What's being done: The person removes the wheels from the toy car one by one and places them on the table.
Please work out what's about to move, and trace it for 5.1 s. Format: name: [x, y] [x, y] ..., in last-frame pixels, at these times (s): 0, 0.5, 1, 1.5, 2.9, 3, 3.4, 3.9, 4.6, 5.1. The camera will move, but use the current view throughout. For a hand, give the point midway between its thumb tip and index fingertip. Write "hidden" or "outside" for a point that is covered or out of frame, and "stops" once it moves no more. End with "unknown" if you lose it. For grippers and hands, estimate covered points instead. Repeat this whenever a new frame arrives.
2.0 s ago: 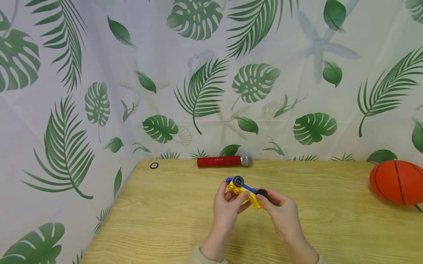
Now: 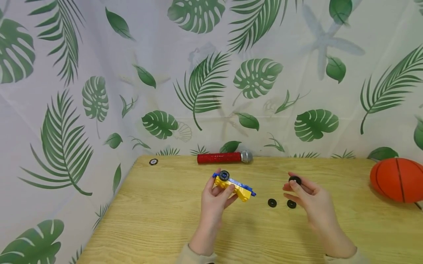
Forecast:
yellow and blue toy car: [235, 187] [233, 187] [231, 187] [230, 187] [231, 188] [231, 188] [233, 188] [235, 189] [239, 191] [243, 194]
black toy wheel: [295, 181] [309, 187] [314, 195] [311, 200] [308, 205] stops
black toy wheel: [224, 175] [222, 175] [220, 176] [219, 176] [222, 176] [222, 175] [223, 174] [228, 175] [236, 176] [242, 179]
left hand: [232, 173] [230, 173] [229, 173] [228, 173] [227, 176] [227, 175] [228, 175] [231, 175] [238, 177] [242, 180]
right hand: [289, 173] [303, 177] [305, 188] [306, 194] [306, 194] [306, 192] [299, 182] [288, 172] [270, 170] [259, 178]

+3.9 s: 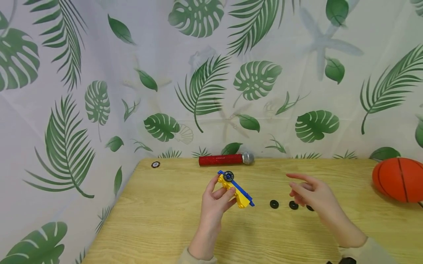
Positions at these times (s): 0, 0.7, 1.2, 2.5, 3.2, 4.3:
yellow and blue toy car: [236, 190] [240, 192] [244, 195] [255, 207] [256, 207] [248, 202]
black toy wheel: [229, 176] [237, 178] [244, 180] [256, 191] [258, 192] [293, 178]
left hand: [232, 176] [239, 178] [243, 181] [254, 187] [254, 188] [247, 186]
right hand: [289, 173] [271, 171] [260, 179] [258, 191] [261, 192] [287, 175]

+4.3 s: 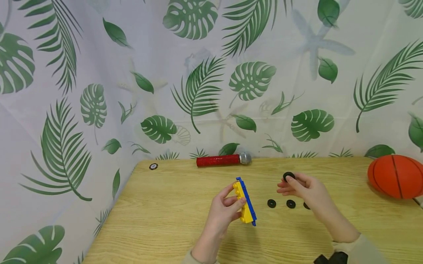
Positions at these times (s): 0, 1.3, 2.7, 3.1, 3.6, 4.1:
black toy wheel: [289, 177] [326, 189] [324, 203] stops
left hand: [244, 185] [240, 185] [242, 187] [246, 192] [252, 194] [255, 198]
right hand: [283, 174] [325, 185] [323, 194] [324, 193] [293, 180] [262, 191]

